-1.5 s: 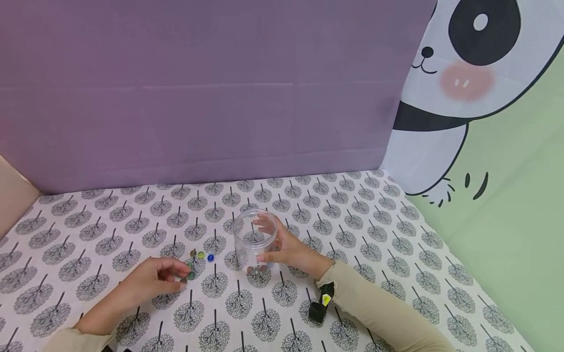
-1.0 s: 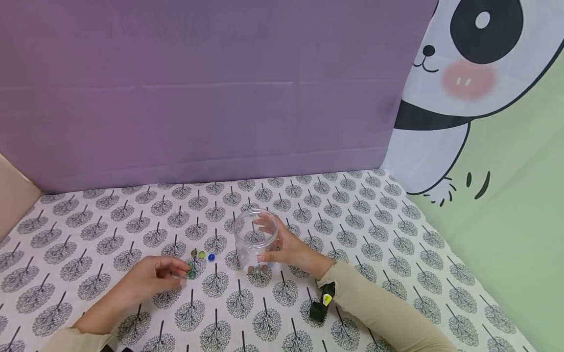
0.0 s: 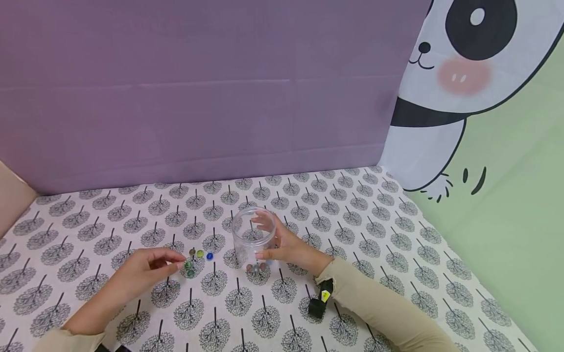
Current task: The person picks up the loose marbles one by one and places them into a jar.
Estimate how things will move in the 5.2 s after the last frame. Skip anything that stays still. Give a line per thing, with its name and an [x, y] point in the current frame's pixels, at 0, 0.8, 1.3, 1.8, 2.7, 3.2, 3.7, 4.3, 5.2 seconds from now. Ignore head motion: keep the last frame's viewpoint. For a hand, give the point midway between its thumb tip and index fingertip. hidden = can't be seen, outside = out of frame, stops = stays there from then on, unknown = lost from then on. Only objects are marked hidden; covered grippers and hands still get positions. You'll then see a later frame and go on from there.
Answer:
pale clear marble: [181, 265] [187, 248] [199, 240] [211, 234] [231, 224] [236, 225] [236, 226] [237, 226] hidden
left hand: [179, 260] [186, 244] [198, 235] [209, 231] [228, 223] stops

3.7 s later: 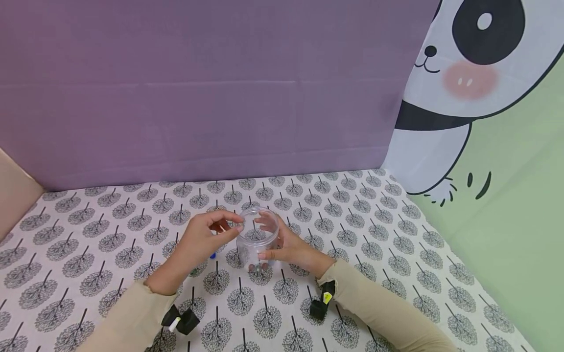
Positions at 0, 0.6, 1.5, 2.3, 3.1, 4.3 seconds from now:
left hand: [237, 225] [238, 225] [234, 224] [218, 230] [199, 241] [189, 251]

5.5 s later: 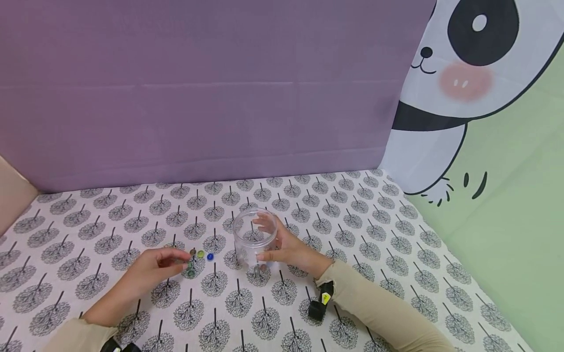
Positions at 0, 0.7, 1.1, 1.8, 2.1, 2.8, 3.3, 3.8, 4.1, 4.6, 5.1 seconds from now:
green glass marble: [189, 266] [188, 265] [187, 264] [189, 263] [190, 261] [185, 248] [185, 241] [202, 228] [210, 225] [219, 221] [226, 219]
left hand: [185, 260] [187, 263] [188, 263] [187, 259] [186, 258] [180, 246] [180, 238] [196, 229] [205, 225] [214, 221] [220, 220]

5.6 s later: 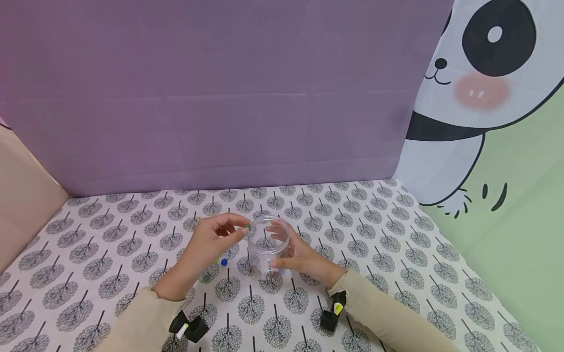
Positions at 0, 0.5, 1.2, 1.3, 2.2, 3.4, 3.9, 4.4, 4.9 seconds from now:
green glass marble: [248, 227] [254, 230] [259, 233] [259, 233] hidden hidden hidden hidden hidden
left hand: [242, 227] [247, 231] [252, 232] [252, 232] [251, 232] [238, 232] [227, 236] [221, 241] [210, 249]

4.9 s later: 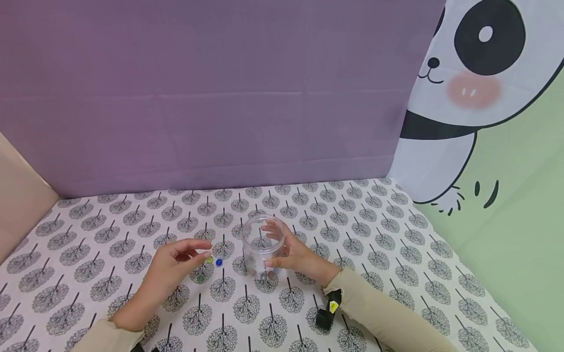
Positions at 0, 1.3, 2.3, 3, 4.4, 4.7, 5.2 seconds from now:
teal glass marble: [200, 280] [200, 280] [200, 280] [199, 279] [210, 260] [214, 257] [218, 248]
left hand: [204, 249] [195, 263] [199, 274] [199, 278] [204, 262] [209, 256] [214, 248]

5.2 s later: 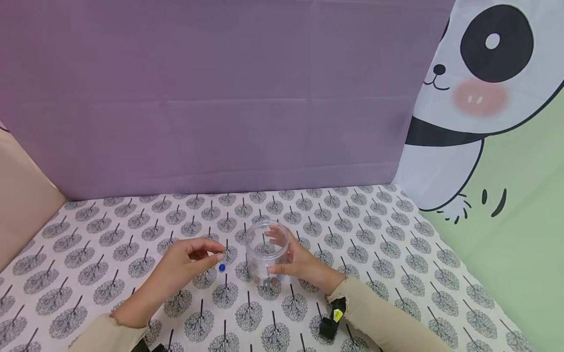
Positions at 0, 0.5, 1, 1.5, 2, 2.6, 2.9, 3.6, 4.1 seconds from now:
teal glass marble: [222, 253] [228, 249] [233, 245] [237, 241] [245, 238] [254, 238] [255, 237] [256, 240] hidden
left hand: [218, 254] [224, 247] [229, 243] [233, 240] [240, 238] [248, 237] stops

